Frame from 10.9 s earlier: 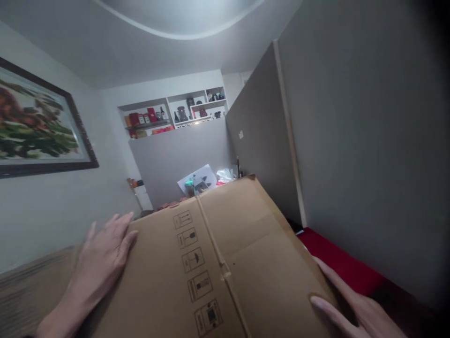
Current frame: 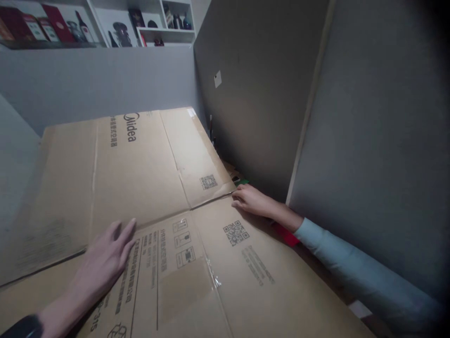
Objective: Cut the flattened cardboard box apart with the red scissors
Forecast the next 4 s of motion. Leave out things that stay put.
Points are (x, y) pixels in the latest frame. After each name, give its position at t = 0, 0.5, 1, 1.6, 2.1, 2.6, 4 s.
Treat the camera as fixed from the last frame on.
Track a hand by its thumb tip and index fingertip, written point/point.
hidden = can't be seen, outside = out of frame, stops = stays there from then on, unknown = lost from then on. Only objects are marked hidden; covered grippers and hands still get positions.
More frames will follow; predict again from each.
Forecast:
flattened cardboard box: (158, 230) (142, 222) (147, 217) (145, 221) (144, 220) (140, 218) (137, 220)
left hand: (134, 238)/(134, 222) (191, 207)/(195, 193) (184, 208)/(193, 193) (191, 192)/(192, 178) (189, 189)/(191, 175) (186, 204)/(193, 209) (189, 186)/(193, 172)
right hand: (232, 204)/(237, 204) (223, 197)/(232, 198) (205, 205)/(212, 199) (192, 215)/(195, 210) (192, 211)/(197, 207) (192, 211)/(198, 210) (189, 208)/(197, 214)

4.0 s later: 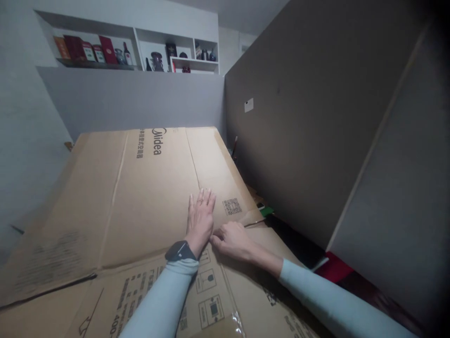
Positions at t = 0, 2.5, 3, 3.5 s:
flattened cardboard box: (155, 244) hidden (221, 237) outside
right hand: (212, 236)/(219, 244) outside/(273, 303) outside unknown

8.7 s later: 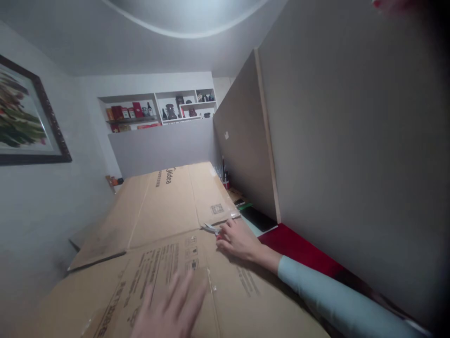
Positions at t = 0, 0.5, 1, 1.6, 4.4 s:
flattened cardboard box: (169, 253) (172, 228) (173, 214) (164, 223) hidden
red-handled scissors: (217, 231) (237, 224) (237, 224) (242, 222) (216, 215)
left hand: (202, 287)/(213, 259) (214, 210)/(208, 211) (224, 217)/(221, 212) (225, 213)/(223, 206) unknown
right hand: (220, 239)/(224, 233) (239, 230)/(239, 223) (243, 228)/(241, 220) (245, 228)/(243, 212) (210, 219)/(214, 220)

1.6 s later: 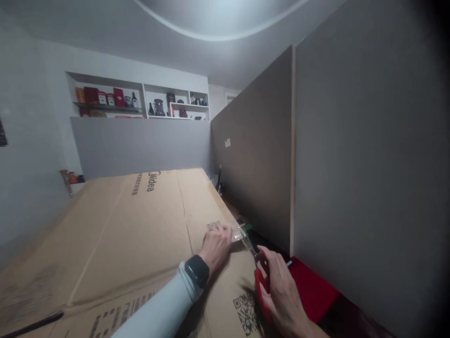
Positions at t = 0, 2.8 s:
red-handled scissors: (257, 261) (222, 250)
right hand: (262, 270)/(259, 247) (215, 257)/(218, 257)

